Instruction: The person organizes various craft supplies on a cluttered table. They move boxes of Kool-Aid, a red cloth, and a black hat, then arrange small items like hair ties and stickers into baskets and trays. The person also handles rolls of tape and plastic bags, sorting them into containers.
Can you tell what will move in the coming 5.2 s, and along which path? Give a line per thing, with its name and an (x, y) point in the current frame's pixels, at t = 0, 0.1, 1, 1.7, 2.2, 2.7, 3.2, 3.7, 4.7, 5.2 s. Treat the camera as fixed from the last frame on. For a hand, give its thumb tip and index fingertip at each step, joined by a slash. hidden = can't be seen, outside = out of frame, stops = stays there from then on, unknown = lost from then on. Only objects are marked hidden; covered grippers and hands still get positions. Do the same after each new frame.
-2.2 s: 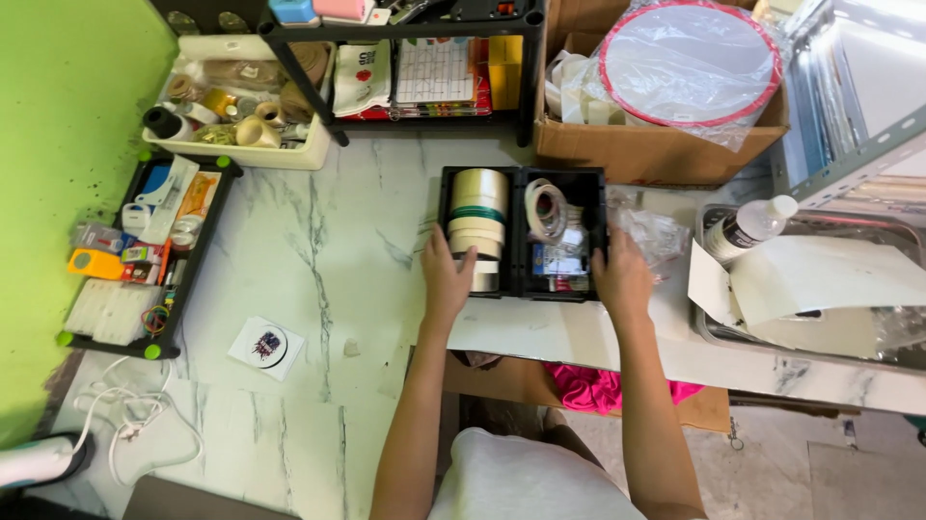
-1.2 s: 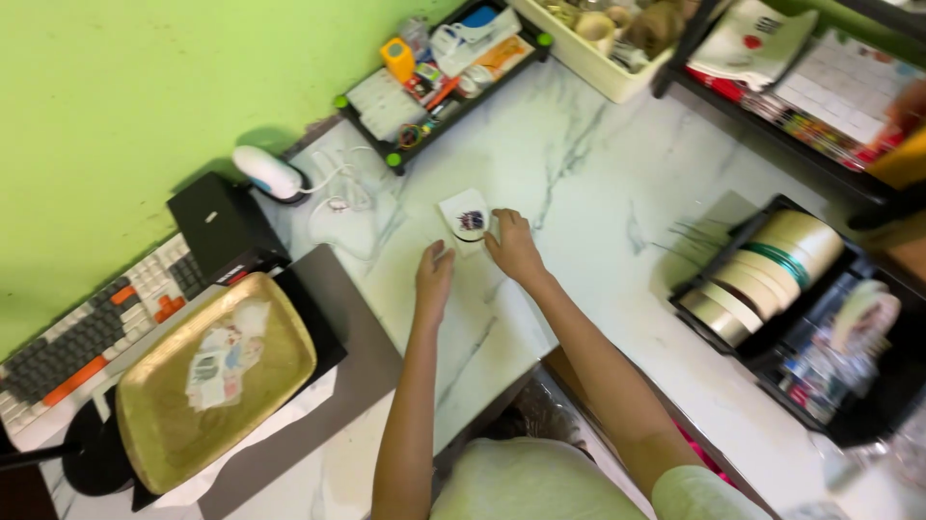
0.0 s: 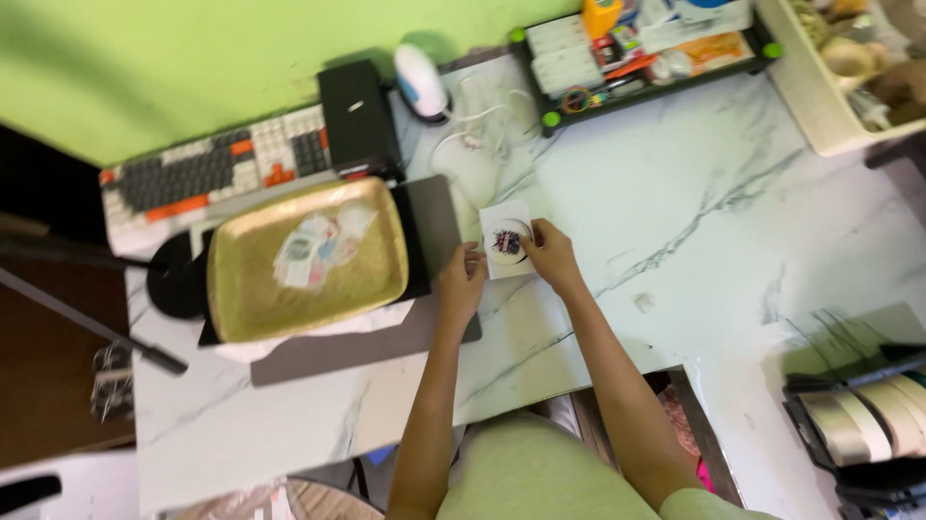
stack of round printed stickers on white paper: (506, 240) (490, 253) (509, 259) (491, 268) (376, 281) (639, 309) stops
gold rectangular tray: (308, 259) (308, 259) (308, 259) (308, 259) (308, 259) (322, 283) (390, 294) (562, 271) (613, 292) (613, 292)
left hand: (483, 263)/(477, 247) (466, 293)/(461, 280) (490, 325)/(481, 308) (460, 318)/(476, 313) (352, 339)/(338, 326) (319, 376)/(293, 366) (313, 397)/(317, 381) (500, 359)/(499, 343) outside/(373, 500) outside
right hand: (522, 241)/(527, 229) (504, 255)/(509, 236) (499, 282)/(527, 266) (491, 288)/(498, 281) (389, 320)/(391, 293) (403, 322)/(410, 300) (471, 340)/(471, 314) (657, 319)/(662, 297) outside/(364, 504) outside

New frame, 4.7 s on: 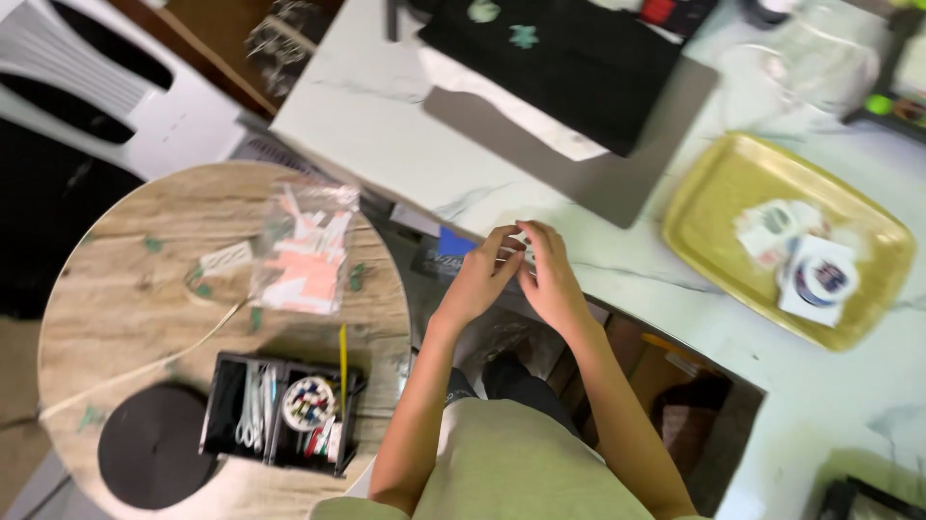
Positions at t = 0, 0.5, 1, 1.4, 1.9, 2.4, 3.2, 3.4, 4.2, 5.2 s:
black organizer with markers and scissors: (281, 413) (281, 413) (281, 413) (256, 396) (277, 390) (256, 328) (474, 75) (474, 123) stops
large black roll of webbing: (159, 445) (159, 445) (159, 445) (159, 445) (159, 445) (159, 445) (159, 445) (159, 445) (159, 445) (128, 459)
left hand: (519, 255)/(517, 229) (345, 311)/(340, 291) (179, 356)/(176, 345) (211, 414)/(172, 410) (258, 420)/(250, 412) (250, 324)/(258, 322) (467, 129)/(466, 141) (470, 138)/(464, 147) (233, 334)/(231, 319) (183, 479)/(169, 490)
right hand: (519, 262)/(522, 220) (354, 323)/(337, 284) (255, 358)/(255, 340) (292, 350)/(301, 332) (299, 344)/(315, 328) (314, 278)/(349, 255) (480, 189)/(495, 150) (482, 202)/(495, 166) (219, 360)/(198, 334) (207, 424)/(229, 406)

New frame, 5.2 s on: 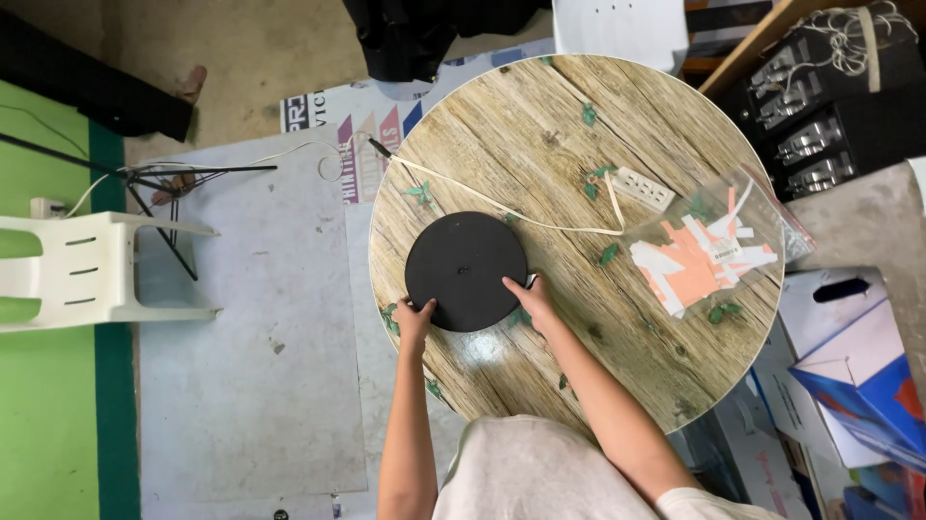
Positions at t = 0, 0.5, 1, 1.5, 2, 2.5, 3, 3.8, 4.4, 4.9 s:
large black roll of webbing: (466, 270) (666, 330) outside outside outside outside outside outside outside hidden
clear bag of pink and white strips: (712, 246) (712, 246) (712, 246) (712, 246) (822, 224) (789, 246) outside outside outside outside
left hand: (434, 299)/(410, 294) (552, 299)/(549, 300) (849, 268)/(832, 256) outside (807, 211)/(803, 195) (728, 240)/(706, 215) (823, 262)/(821, 239) outside (850, 226)/(838, 200) (896, 319)/(894, 277)
right hand: (505, 279)/(520, 274) (678, 339)/(683, 324) outside outside outside (787, 273)/(797, 273) outside outside outside outside

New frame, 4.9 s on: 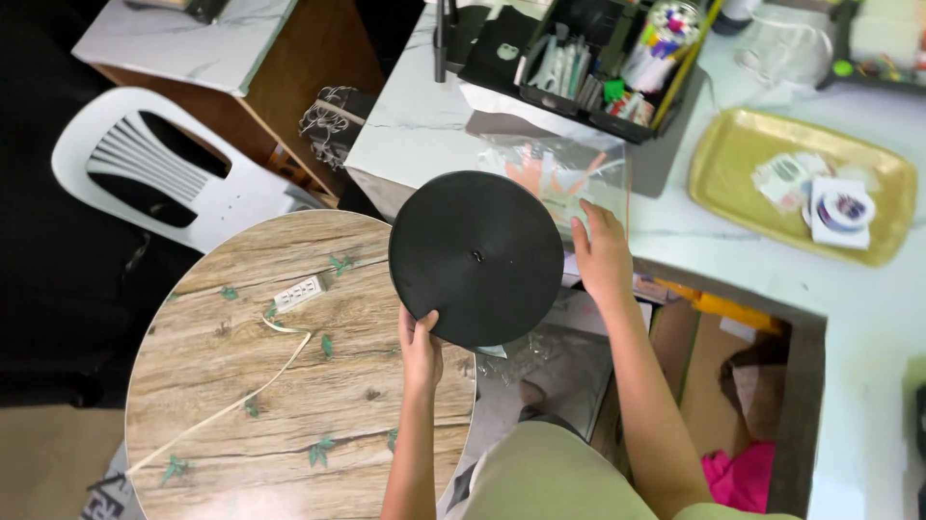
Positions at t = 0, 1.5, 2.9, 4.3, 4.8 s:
large black roll of webbing: (476, 257) outside outside outside outside
left hand: (433, 312)/(418, 287) outside outside unknown
right hand: (568, 223)/(583, 198) outside unknown

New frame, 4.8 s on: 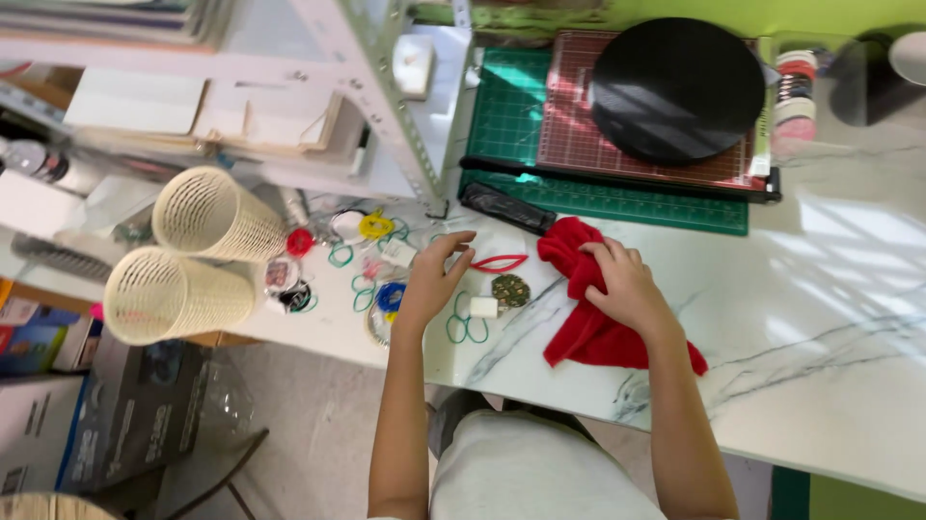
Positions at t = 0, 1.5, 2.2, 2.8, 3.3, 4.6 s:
red cloth: (608, 311) (420, 320) (420, 320) hidden hidden hidden
small white bottle: (295, 207) (276, 235) (227, 282) outside outside (12, 196)
left hand: (471, 253)/(471, 232) (274, 302)/(258, 269) (234, 302)/(226, 271) outside outside (18, 200)/(7, 185)
right hand: (588, 293)/(588, 250) (266, 247)/(256, 240) (207, 304)/(185, 260) outside outside (20, 210)/(27, 201)

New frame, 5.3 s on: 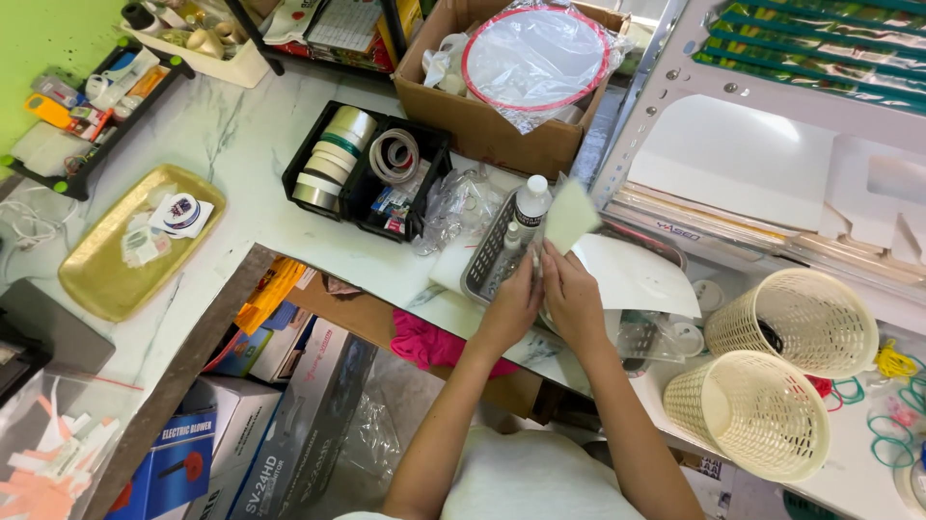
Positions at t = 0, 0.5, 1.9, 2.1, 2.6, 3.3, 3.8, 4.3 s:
black organizer with tape rolls: (366, 170) (366, 170) (366, 170) (366, 170) (366, 170) (359, 164) (315, 151) (231, 137)
empty clear zip bag: (615, 325) (567, 229) (396, 374) (407, 394) (413, 399) (277, 320) (273, 315) (259, 286)
left hand: (543, 278)/(535, 246) (534, 269)/(537, 229) (330, 400)/(245, 406) (327, 442)/(289, 422) (286, 401)/(281, 398) (163, 235)/(173, 233) (202, 230)/(210, 231) (183, 223)/(193, 219)
right hand: (547, 261)/(544, 243) (557, 277)/(565, 246) (555, 367)/(547, 354) (558, 391)/(543, 379) (519, 365)/(519, 349) (397, 217)/(416, 206) (363, 203)/(377, 183) (269, 265)/(267, 262)

